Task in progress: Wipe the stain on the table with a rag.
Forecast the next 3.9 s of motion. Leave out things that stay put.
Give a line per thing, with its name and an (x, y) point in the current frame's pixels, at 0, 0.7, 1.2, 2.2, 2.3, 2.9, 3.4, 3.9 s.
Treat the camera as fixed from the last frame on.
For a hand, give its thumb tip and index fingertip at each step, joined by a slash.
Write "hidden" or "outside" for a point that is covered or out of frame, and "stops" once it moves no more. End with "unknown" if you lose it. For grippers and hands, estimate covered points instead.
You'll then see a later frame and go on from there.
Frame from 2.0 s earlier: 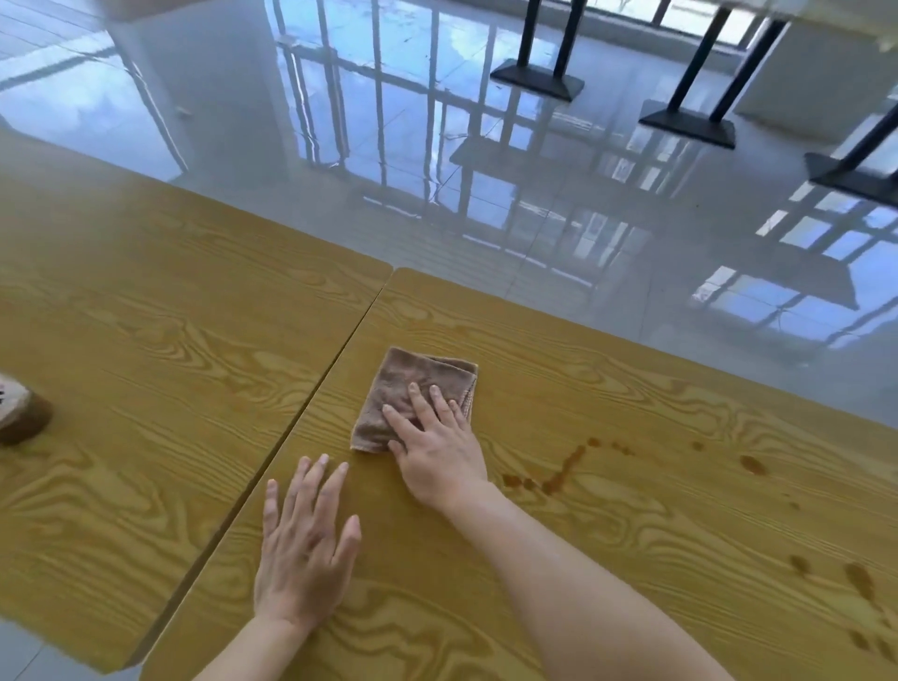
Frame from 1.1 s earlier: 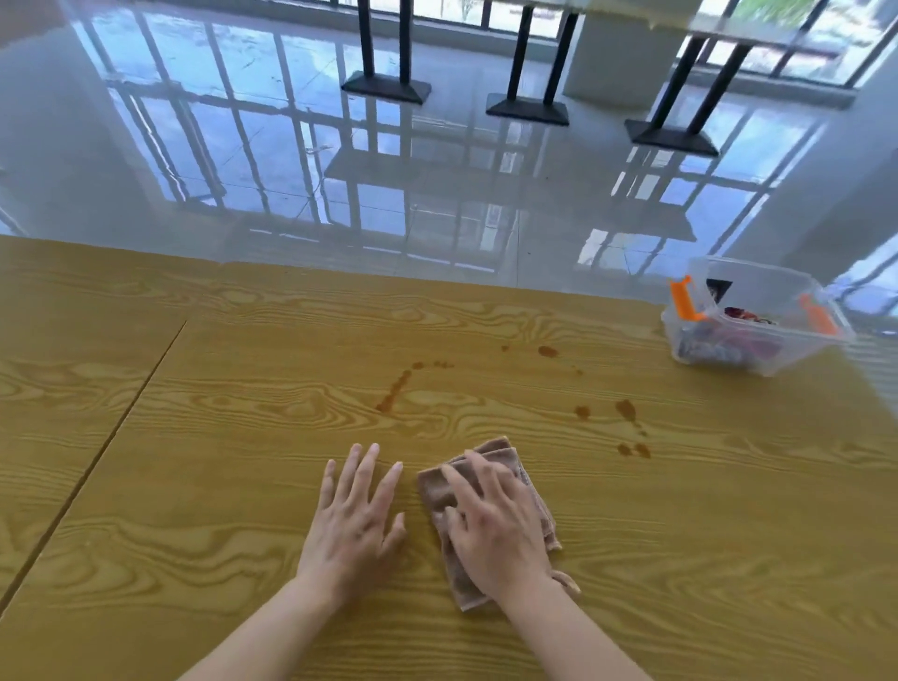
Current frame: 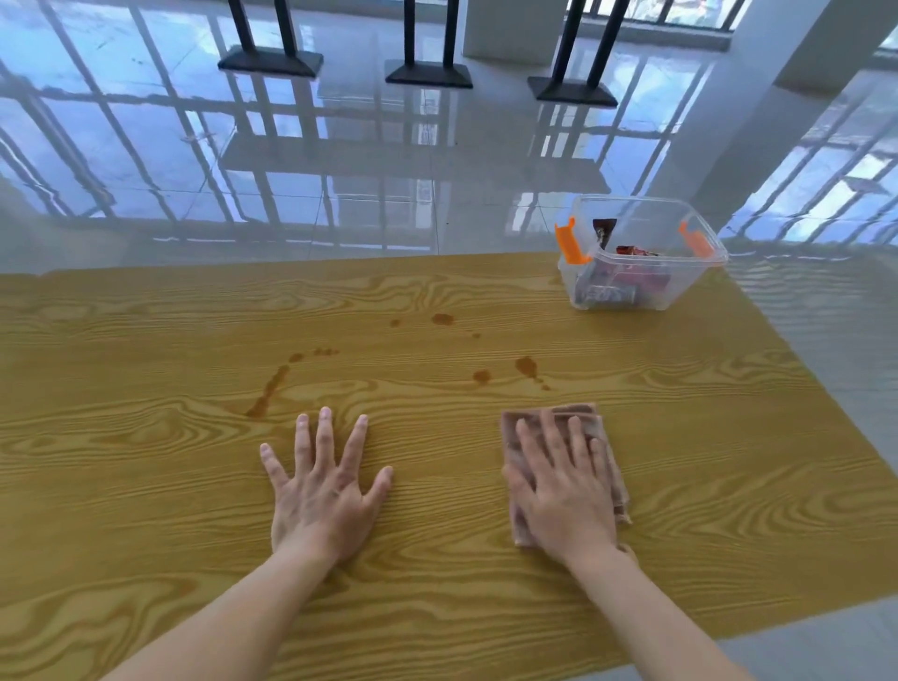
folded brown rag: (563, 475) (595, 465) (592, 411) (577, 391) (566, 387) (532, 483) (525, 492) (519, 463)
right hand: (511, 467)/(527, 420) (550, 463)/(559, 413) (548, 401)/(559, 365) (532, 380)/(546, 347) (519, 376)/(536, 347) (479, 495)/(491, 438) (473, 517)/(476, 455) (475, 481)/(472, 430)

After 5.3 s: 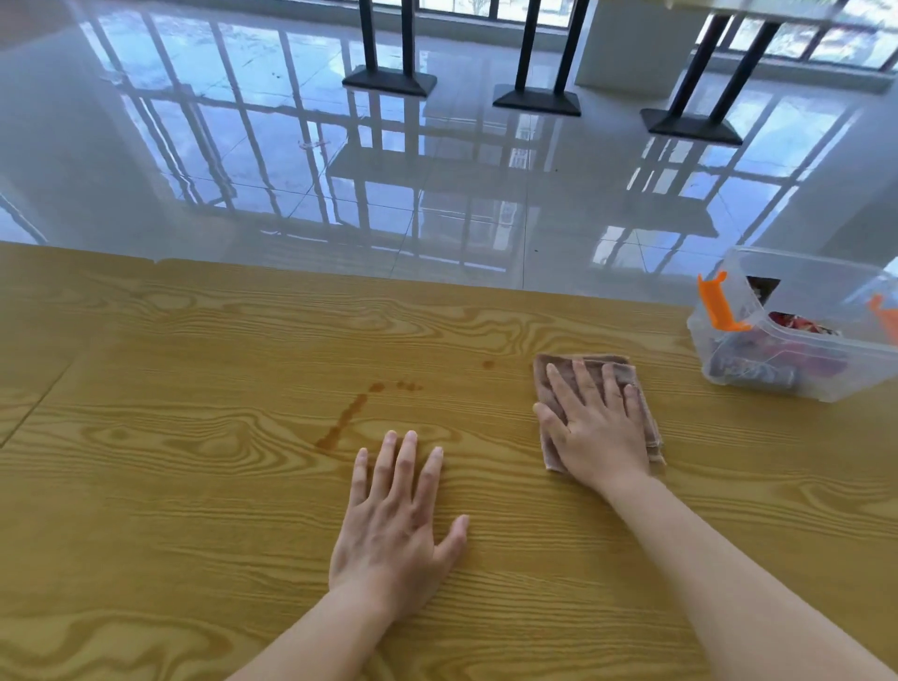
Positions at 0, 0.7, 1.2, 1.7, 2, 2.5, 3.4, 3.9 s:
folded brown rag: (596, 413) (574, 436) (580, 423) (581, 457) (518, 462) (472, 426) (444, 382) (432, 395)
left hand: (467, 516)/(437, 442) (466, 520)/(435, 454) (466, 518)/(436, 449) (455, 516)/(435, 444) (270, 487)/(242, 426) stops
right hand: (545, 404)/(555, 363) (525, 440)/(529, 393) (535, 422)/(535, 380) (531, 454)/(535, 404) (459, 461)/(477, 409) (420, 426)/(427, 379) (392, 370)/(407, 336) (378, 386)/(392, 349)

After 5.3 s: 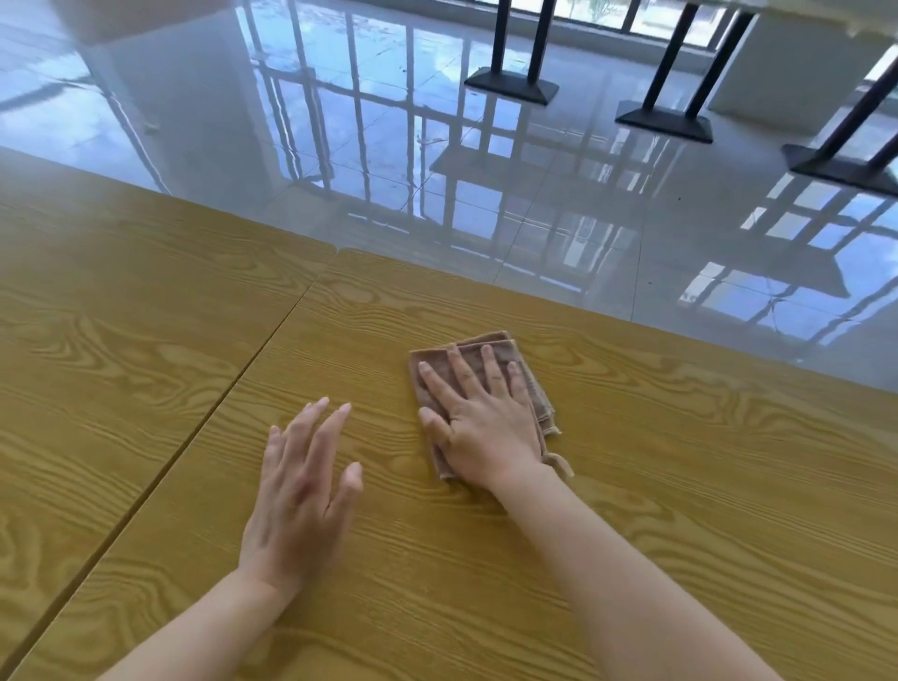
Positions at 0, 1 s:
folded brown rag: (480, 403) (376, 367)
left hand: (352, 461)/(348, 408) (362, 386)/(351, 328)
right hand: (424, 402)/(425, 357) (369, 390)/(367, 337)

